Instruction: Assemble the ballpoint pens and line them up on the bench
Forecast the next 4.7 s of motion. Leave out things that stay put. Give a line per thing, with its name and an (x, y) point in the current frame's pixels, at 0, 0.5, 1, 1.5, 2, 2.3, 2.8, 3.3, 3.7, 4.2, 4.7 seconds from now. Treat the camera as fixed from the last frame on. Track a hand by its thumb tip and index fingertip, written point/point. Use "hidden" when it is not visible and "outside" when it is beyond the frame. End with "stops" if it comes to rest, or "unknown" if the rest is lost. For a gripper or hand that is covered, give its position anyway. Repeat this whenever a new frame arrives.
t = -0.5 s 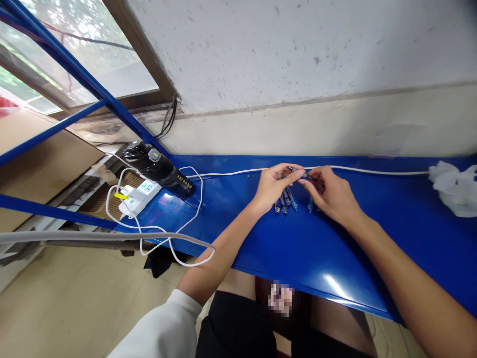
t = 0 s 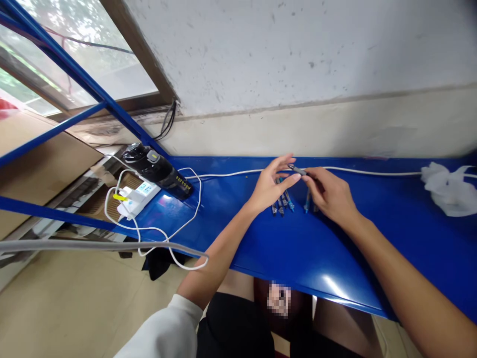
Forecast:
grey ballpoint pen: (302, 172) (314, 173) (312, 177) (314, 175) (318, 176) (305, 175) (298, 173) (298, 170) (297, 170) (344, 162) (364, 180)
left hand: (303, 174)/(297, 156) (321, 356)/(315, 341) (293, 327)/(288, 285) (298, 332)/(303, 340) (323, 182)/(309, 180) (308, 177)/(305, 175) (301, 173)/(303, 171) (299, 171)/(298, 168) (295, 170)/(295, 167) (281, 172)/(278, 171) (277, 181)/(274, 178)
right hand: (304, 181)/(301, 174) (306, 180)/(306, 173) (308, 180)/(310, 174) (314, 179)/(310, 177) (315, 180)/(313, 178) (307, 182)/(308, 179) (305, 181)/(301, 181) (308, 174)/(301, 187) (306, 174)/(305, 183) (362, 145)/(353, 158) (399, 162)/(385, 178)

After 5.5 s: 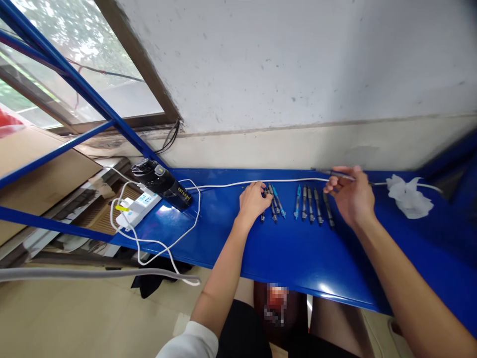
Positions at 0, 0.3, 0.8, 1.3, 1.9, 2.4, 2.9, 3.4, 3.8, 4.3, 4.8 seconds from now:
grey ballpoint pen: (335, 174) (338, 197) (331, 200) hidden hidden (330, 201) stops
grey ballpoint pen: (262, 212) (264, 192) (274, 191) (295, 197) (294, 187) (287, 180) (286, 182) stops
left hand: (267, 195)/(267, 188) (266, 194)/(266, 188) (270, 179)/(273, 172) (282, 185)/(283, 178) (283, 185)/(281, 178) (272, 177)/(275, 174) (280, 179)/(284, 175) (278, 179)/(278, 176) (280, 179)/(279, 175) stops
right hand: (353, 168)/(337, 173) (329, 203)/(328, 191) (322, 208)/(322, 196) (322, 208)/(322, 194) (301, 189)/(293, 187) (291, 186)/(287, 186) (289, 188)/(287, 190) (285, 189)/(285, 186) stops

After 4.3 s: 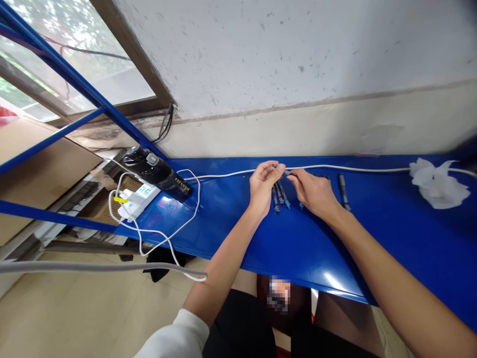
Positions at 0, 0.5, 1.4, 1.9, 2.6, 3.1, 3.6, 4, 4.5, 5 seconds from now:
grey ballpoint pen: (288, 170) (287, 169) (287, 170) (280, 168) (275, 167) (273, 166) (276, 168) (285, 170) stops
left hand: (284, 166)/(280, 163) (287, 167)/(284, 162) (286, 166)/(280, 172) (277, 162)/(271, 169) (270, 160)/(266, 165) (265, 159)/(262, 165) (274, 160)/(271, 165) (284, 165)/(282, 166) stops

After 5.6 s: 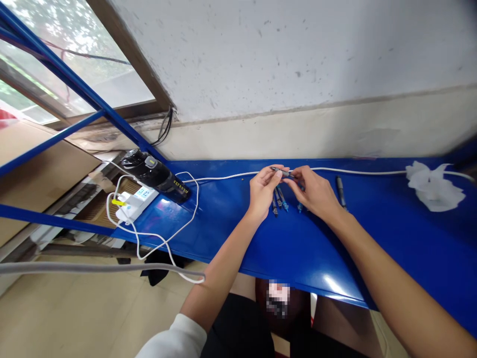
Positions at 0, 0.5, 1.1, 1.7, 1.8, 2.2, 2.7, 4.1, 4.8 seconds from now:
grey ballpoint pen: (287, 174) (285, 173) (286, 173) (285, 173) (286, 173) (287, 173) (290, 171) (364, 168) (354, 197)
grey ballpoint pen: (274, 205) (274, 205) (274, 205) (274, 205) (274, 205) (274, 205) (274, 205) (274, 205) (263, 198)
left hand: (284, 171)/(285, 169) (284, 171)/(284, 168) (284, 171)/(284, 168) (284, 171)/(283, 169) (283, 170)/(284, 169) (282, 170)/(283, 167) (280, 168)/(280, 167) (272, 186)/(271, 178) (272, 186)/(270, 182)
right hand: (288, 181)/(290, 177) (290, 180)/(288, 178) (289, 180)/(289, 177) (289, 180)/(288, 177) (289, 181)/(288, 177) (287, 179)/(288, 181) (296, 170)/(296, 173) (391, 153)/(371, 158) (343, 210)/(344, 196)

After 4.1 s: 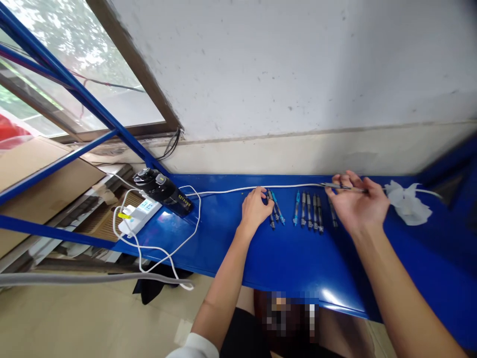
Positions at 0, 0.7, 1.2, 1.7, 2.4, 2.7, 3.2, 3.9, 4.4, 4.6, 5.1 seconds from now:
grey ballpoint pen: (345, 188) (338, 212) (334, 210) (345, 212) stops
grey ballpoint pen: (271, 216) (263, 213) (254, 221) (267, 221) (309, 238) (290, 233) (283, 235) (286, 236) (282, 230) stops
left hand: (269, 200)/(267, 192) (268, 200)/(267, 196) (251, 208)/(253, 202) (260, 212)/(261, 210) (276, 226)/(281, 225) (279, 231)/(284, 225) (273, 224)/(281, 222) (278, 227)/(280, 219) (279, 225)/(277, 230) stops
right hand: (366, 175)/(350, 178) (332, 223)/(332, 210) (331, 224)/(332, 209) (318, 237)/(315, 229) (306, 245)/(302, 240) (295, 242)/(290, 240) (289, 244)/(285, 246) (288, 244)/(284, 238) stops

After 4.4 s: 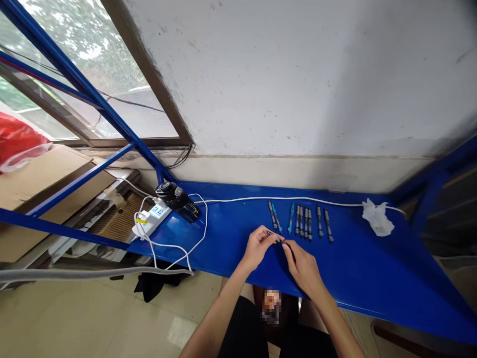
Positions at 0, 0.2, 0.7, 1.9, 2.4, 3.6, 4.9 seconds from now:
grey ballpoint pen: (279, 239) (280, 240) (280, 240) (273, 231) (273, 230) (280, 238) (284, 241)
left hand: (277, 234)/(275, 238) (277, 234)/(274, 239) (277, 235)/(276, 238) (265, 225)/(266, 227) (263, 224)/(264, 226) (277, 234)/(277, 234) (280, 238)/(281, 236)
right hand: (285, 249)/(282, 246) (285, 248)/(284, 249) (286, 248)/(283, 246) (293, 246)/(286, 237) (293, 244)/(288, 235) (287, 245)/(286, 238) (286, 247)/(284, 244)

